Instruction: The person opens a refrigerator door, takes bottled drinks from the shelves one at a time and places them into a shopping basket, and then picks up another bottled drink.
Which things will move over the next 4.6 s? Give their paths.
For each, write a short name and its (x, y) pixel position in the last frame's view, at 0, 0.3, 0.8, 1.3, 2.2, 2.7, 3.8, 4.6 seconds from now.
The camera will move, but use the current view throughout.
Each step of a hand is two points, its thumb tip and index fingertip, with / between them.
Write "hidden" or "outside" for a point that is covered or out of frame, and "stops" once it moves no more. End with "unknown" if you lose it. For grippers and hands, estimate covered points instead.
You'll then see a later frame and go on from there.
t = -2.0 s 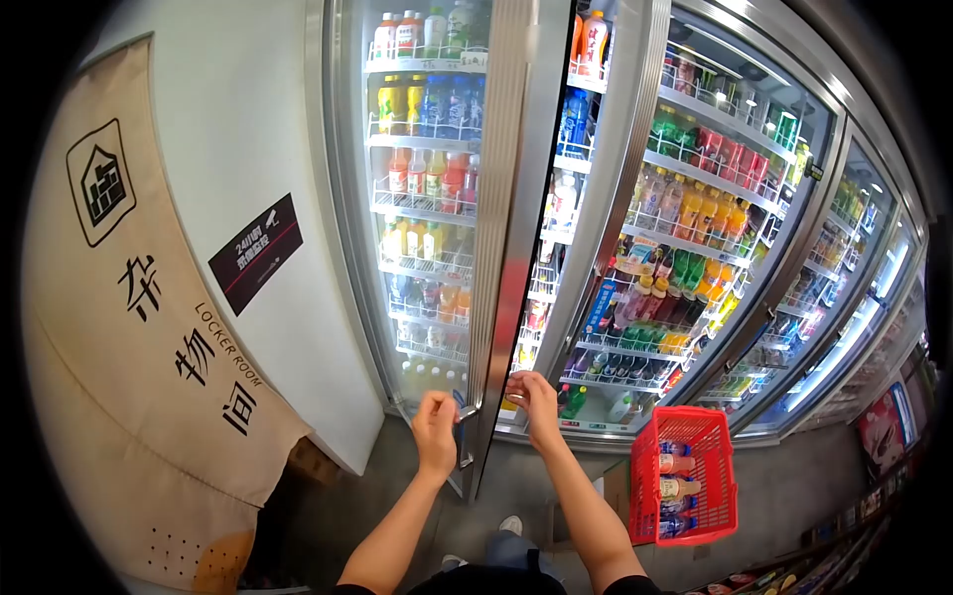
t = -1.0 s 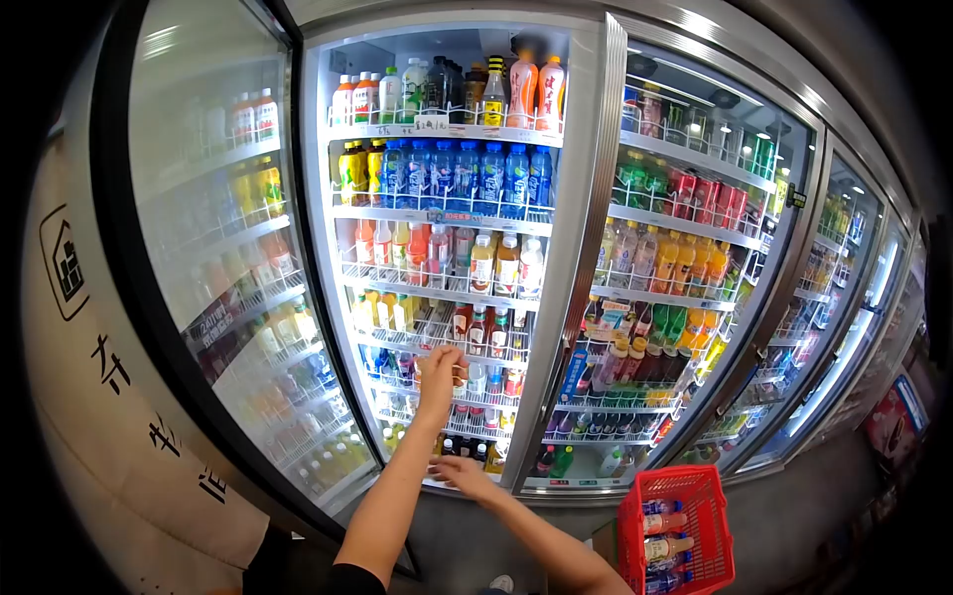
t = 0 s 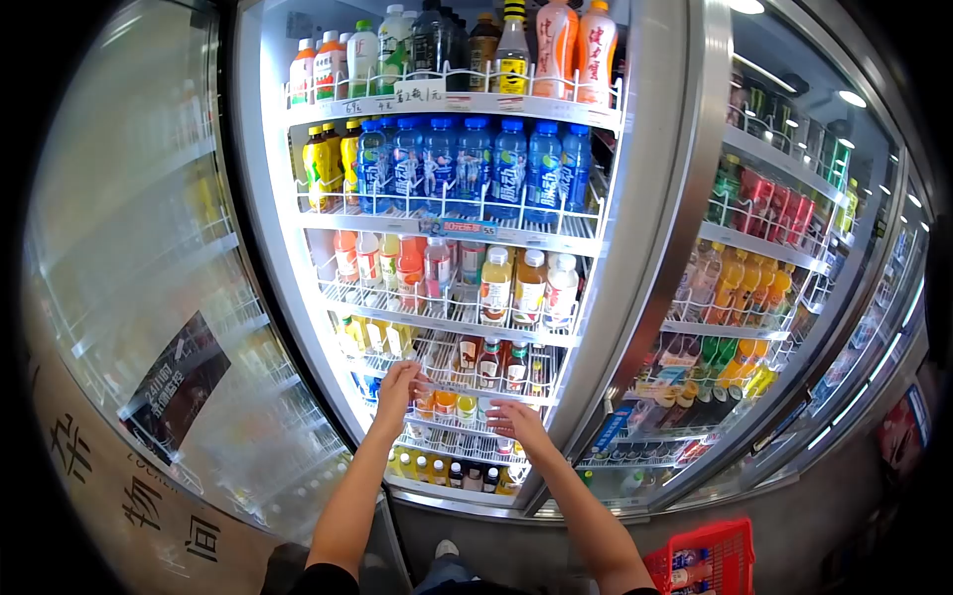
pink juice bottle: (411, 266) (411, 266) (411, 266) (406, 265) (392, 276) (446, 338) (666, 504) (681, 573)
left hand: (412, 369)/(419, 369) (372, 314)/(384, 312) (368, 259)/(379, 257) (383, 252)/(399, 255) (382, 278)/(381, 263) (428, 337)/(437, 325) (665, 507)/(666, 486) (675, 568)/(681, 554)
right hand: (506, 407)/(493, 404) (452, 350)/(443, 348) (408, 277)/(416, 265) (399, 273)/(407, 261) (396, 303)/(408, 269) (432, 366)/(463, 326) (684, 517)/(690, 495) (695, 584)/(695, 570)

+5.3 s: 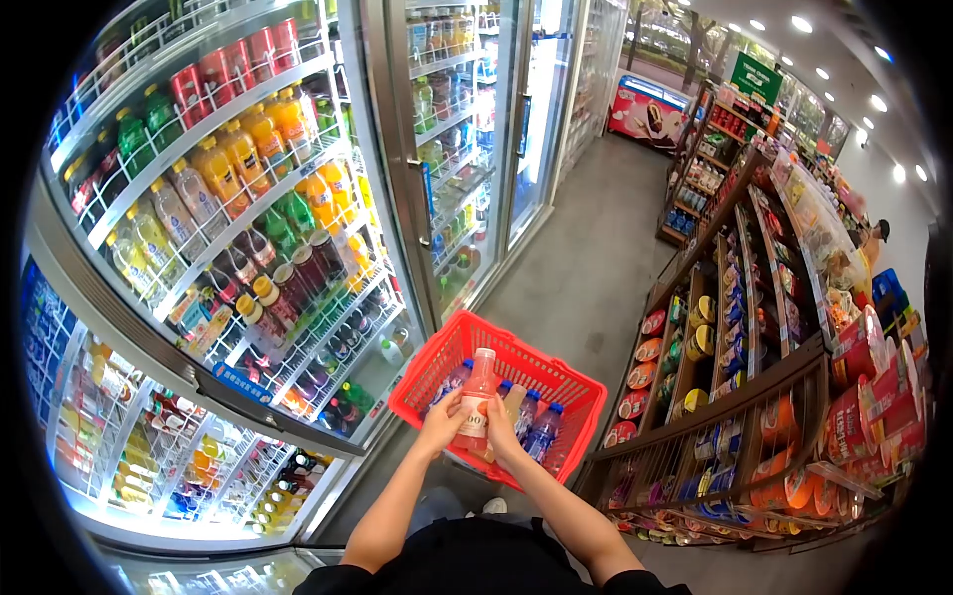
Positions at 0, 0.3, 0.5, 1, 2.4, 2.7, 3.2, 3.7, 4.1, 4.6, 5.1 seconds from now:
glass refrigerator door: (209, 576) (209, 576) (209, 576) (209, 576) (209, 576) (64, 422) (70, 429) (74, 450) hidden hidden hidden
pink juice bottle: (476, 400) (471, 395) (460, 392) (448, 383) stops
left hand: (470, 407)/(464, 386) (464, 399)/(462, 379) (450, 396)/(450, 381) (439, 396)/(437, 378) (219, 431)/(221, 427) (171, 412)/(196, 409) (173, 399)/(189, 425) (191, 440)/(209, 467) (217, 522)/(251, 536) (245, 564)/(254, 553) (196, 533)/(209, 513)
right hand: (491, 400)/(485, 391) (470, 397)/(473, 390) (452, 394)/(459, 395) (446, 390)/(466, 375) (315, 408)/(306, 411) (269, 432)/(262, 434) (259, 453)/(253, 454) (269, 452)/(264, 456) (273, 487)/(269, 491) (298, 515)/(291, 518) (261, 513)/(253, 514)

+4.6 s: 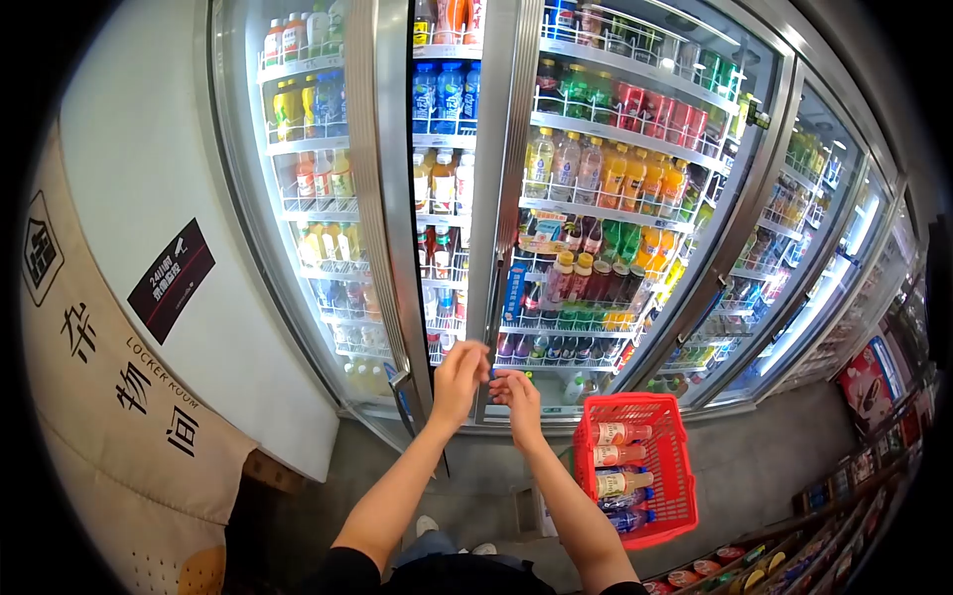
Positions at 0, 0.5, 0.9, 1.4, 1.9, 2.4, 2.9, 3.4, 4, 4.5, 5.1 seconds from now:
glass refrigerator door: (320, 223) (317, 213) (285, 243) (158, 269) (152, 263) stops
clear bottle with pink label: (375, 174) (375, 174) (375, 174) (375, 174) (375, 174) (375, 174) (375, 174) (375, 174) (371, 176) (356, 178) (354, 208)
left hand: (472, 349)/(485, 354) (430, 306)/(449, 312) (372, 350)/(391, 342) (301, 335)/(350, 330) (317, 251)/(360, 255) (307, 248)/(343, 256) (333, 210)/(360, 214) (334, 177)/(354, 178) (346, 171)/(365, 178) (344, 179)/(351, 172) (346, 217)/(344, 205)
right hand: (511, 376)/(498, 374) (506, 348)/(493, 343) (463, 341)/(449, 340) (419, 324)/(407, 324) (415, 260)/(405, 261) (385, 234)/(376, 236) (403, 213)/(396, 213) (384, 180)/(382, 180) (381, 175)/(383, 177) (368, 180)/(370, 172) (364, 223)/(367, 206)

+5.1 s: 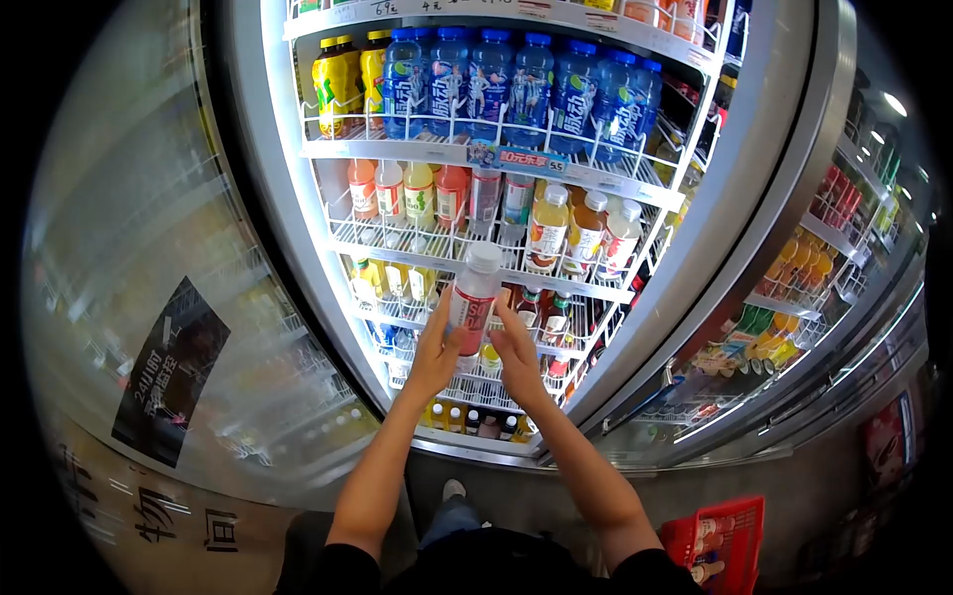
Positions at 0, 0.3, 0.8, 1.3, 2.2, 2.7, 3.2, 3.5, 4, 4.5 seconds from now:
clear bottle with pink label: (474, 302) (534, 376) (619, 458) (631, 547) (737, 572) (720, 567) (704, 556) stops
left hand: (464, 327)/(450, 288) (518, 391)/(510, 361) (606, 470)/(601, 443) (620, 563)/(626, 536) (731, 579)/(736, 566) (718, 567)/(722, 559) (703, 557)/(702, 551) (710, 557)/(713, 550) (745, 525)/(744, 524) (704, 456)/(704, 447)
right hand: (494, 334)/(496, 298) (553, 402)/(557, 363) (627, 478)/(633, 452) (635, 560)/(641, 543) (739, 584)/(741, 573) (722, 573)/(721, 573) (703, 562)/(698, 568) (708, 567)/(709, 568) (757, 551)/(752, 550) (752, 491)/(741, 483)

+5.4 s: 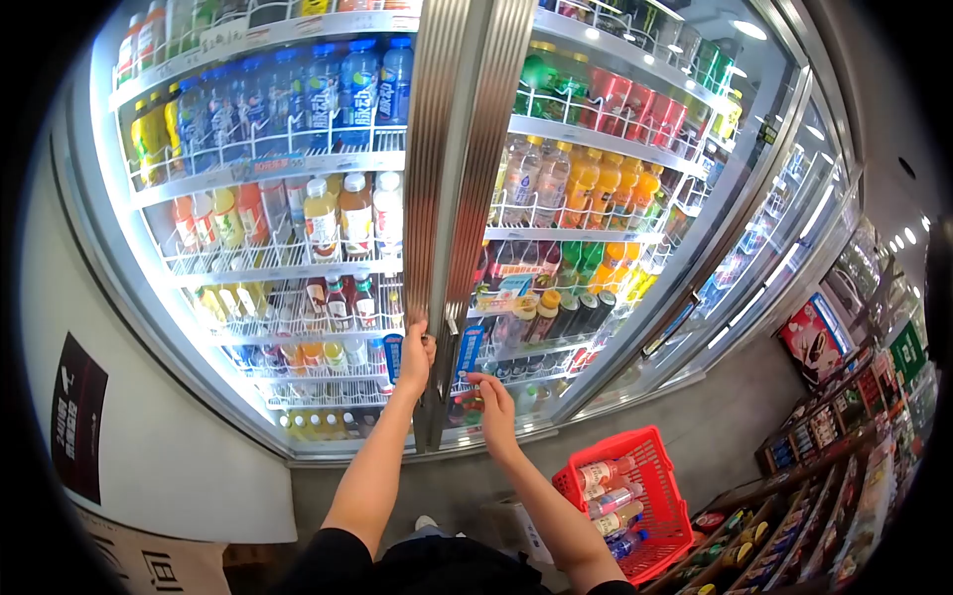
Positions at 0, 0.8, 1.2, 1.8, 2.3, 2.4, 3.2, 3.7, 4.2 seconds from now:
glass refrigerator door: (268, 231) (251, 349) (203, 441) (168, 326) (118, 395) (93, 424) (57, 364) stops
left hand: (421, 320)/(418, 352) (409, 446)/(414, 477) (403, 582)/(393, 584) (344, 501)/(377, 491) (287, 567)/(322, 551) (265, 578)/(292, 564) (263, 420)/(297, 430) (225, 385)/(252, 393) (285, 292)/(303, 298)
right hand: (485, 384)/(470, 380) (498, 461)/(480, 455) (487, 516)/(466, 510) (467, 516)/(445, 507) (394, 524)/(374, 517) (381, 526)/(362, 518) (353, 462)/(340, 454) (346, 339)/(331, 338) (367, 301)/(353, 298)

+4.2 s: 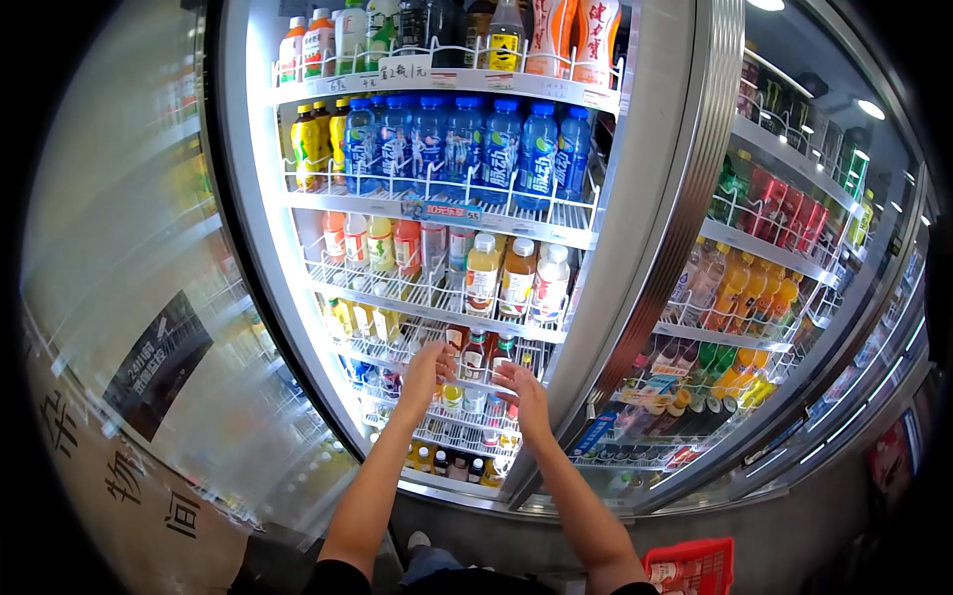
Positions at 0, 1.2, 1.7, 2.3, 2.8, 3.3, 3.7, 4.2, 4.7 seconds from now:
pale yellow drink bottle: (481, 274) (478, 272) (478, 276) (474, 373) (495, 420) (498, 489) (507, 549) outside outside
left hand: (436, 341)/(451, 351) (472, 283)/(466, 257) (473, 294)/(457, 256) (471, 374)/(460, 349) (474, 422)/(485, 402) (475, 493)/(480, 467) (485, 551)/(493, 529) outside/(599, 585) outside
right hand: (517, 370)/(502, 363) (491, 301)/(493, 272) (492, 318)/(495, 285) (492, 399)/(496, 363) (497, 452)/(527, 409) (489, 517)/(529, 483) (495, 574)/(537, 548) outside outside

